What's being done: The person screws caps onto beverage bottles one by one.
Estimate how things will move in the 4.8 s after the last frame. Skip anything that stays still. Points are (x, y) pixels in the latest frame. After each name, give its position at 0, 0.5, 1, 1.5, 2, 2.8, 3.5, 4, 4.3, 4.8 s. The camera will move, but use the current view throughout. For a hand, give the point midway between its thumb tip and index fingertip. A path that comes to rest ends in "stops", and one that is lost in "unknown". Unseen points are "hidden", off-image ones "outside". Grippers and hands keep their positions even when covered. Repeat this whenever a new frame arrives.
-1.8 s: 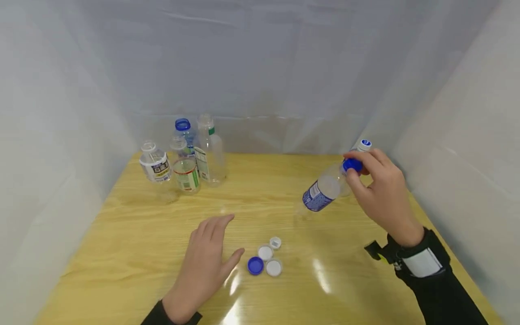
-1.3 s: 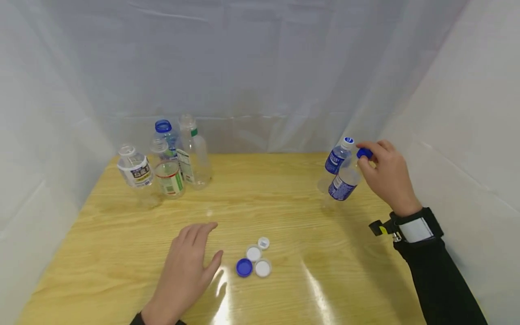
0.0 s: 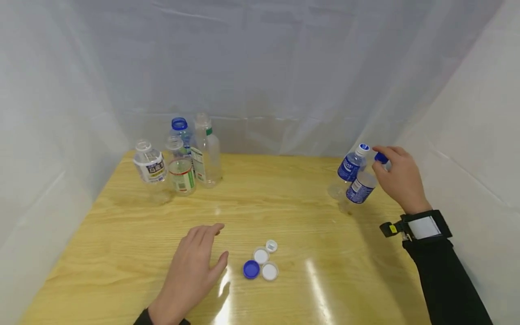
left hand: (221, 236) (219, 237) (221, 237) (221, 237) (221, 237) (221, 238) (202, 221) (146, 180) (140, 169) (146, 171)
right hand: (365, 155) (358, 155) (329, 171) (304, 190) (283, 212) (267, 229) (264, 236) (264, 239) (266, 239) (269, 239)

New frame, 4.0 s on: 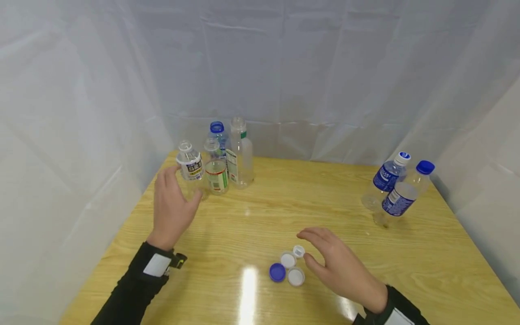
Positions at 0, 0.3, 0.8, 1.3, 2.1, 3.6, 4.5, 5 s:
clear bottle with white label: (192, 171) (192, 171) (191, 169) (190, 171) (201, 179) (241, 231) (242, 238) (243, 239)
left hand: (186, 177) (181, 167) (186, 169) (186, 174) (199, 182) (231, 235) (232, 240) (232, 242)
right hand: (292, 243) (294, 243) (296, 243) (297, 243) (298, 242) (294, 244) (287, 251) (287, 253)

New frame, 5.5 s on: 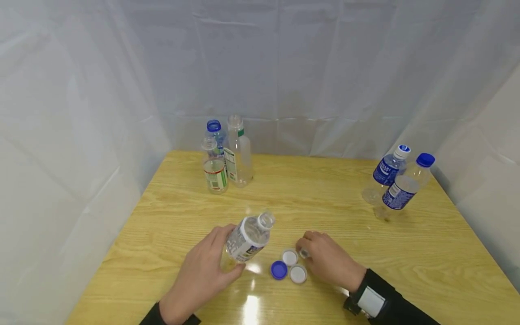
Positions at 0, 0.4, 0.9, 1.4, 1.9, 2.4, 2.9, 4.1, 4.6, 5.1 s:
clear bottle with white label: (245, 242) (249, 243) (258, 250) (260, 252) (263, 253) (261, 256) (263, 256) (264, 261) stops
small white printed bottle cap: (304, 253) (308, 239) (307, 227) (296, 231) (294, 232) (293, 237) (295, 241) (298, 246) stops
left hand: (235, 243) (237, 246) (244, 254) (246, 255) (248, 256) (246, 257) (247, 258) (249, 260) (250, 262) (251, 264)
right hand: (294, 251) (293, 238) (292, 227) (287, 234) (281, 232) (283, 237) (284, 239) (288, 244) (289, 246) (292, 249)

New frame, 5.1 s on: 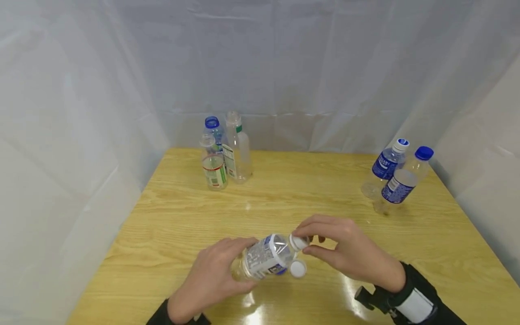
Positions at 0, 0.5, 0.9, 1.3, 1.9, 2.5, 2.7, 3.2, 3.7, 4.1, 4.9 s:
right hand: (291, 243) (290, 238) (293, 241) (292, 243) (292, 238) (292, 244) (293, 246) (300, 247) (296, 237) (296, 249) (295, 244)

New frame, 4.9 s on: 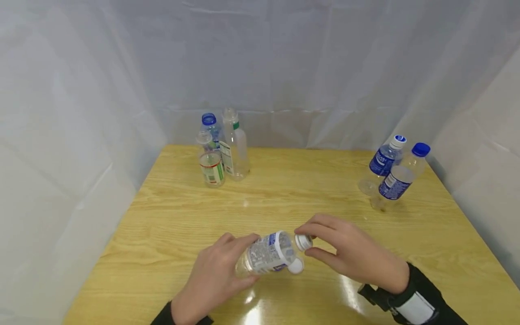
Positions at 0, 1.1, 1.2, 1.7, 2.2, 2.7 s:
clear bottle with white label: (268, 254) (271, 251) (271, 251) (271, 254) (271, 253) (280, 245)
small white printed bottle cap: (304, 241) (306, 232) (306, 232) (307, 239) (306, 236) (315, 224)
left hand: (252, 255) (256, 254) (255, 253) (257, 255) (256, 255) (264, 248)
right hand: (292, 240) (297, 235) (296, 234) (294, 238) (293, 236) (304, 222)

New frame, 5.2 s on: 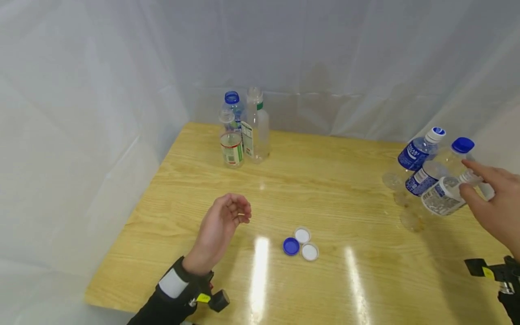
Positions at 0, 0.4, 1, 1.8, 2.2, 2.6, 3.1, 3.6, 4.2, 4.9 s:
clear bottle with green and red label: (231, 143) (231, 143) (231, 143) (231, 143) (231, 143) (231, 143) (231, 142) (230, 142) (224, 149) (237, 165)
left hand: (233, 197) (231, 195) (225, 192) (221, 172) (218, 152) (219, 139) (225, 137) (226, 140) (222, 146) (236, 164)
right hand: (456, 170) (447, 174) (378, 197) (349, 210) (340, 216) (334, 221) (331, 223) (331, 224) (327, 225) (323, 227)

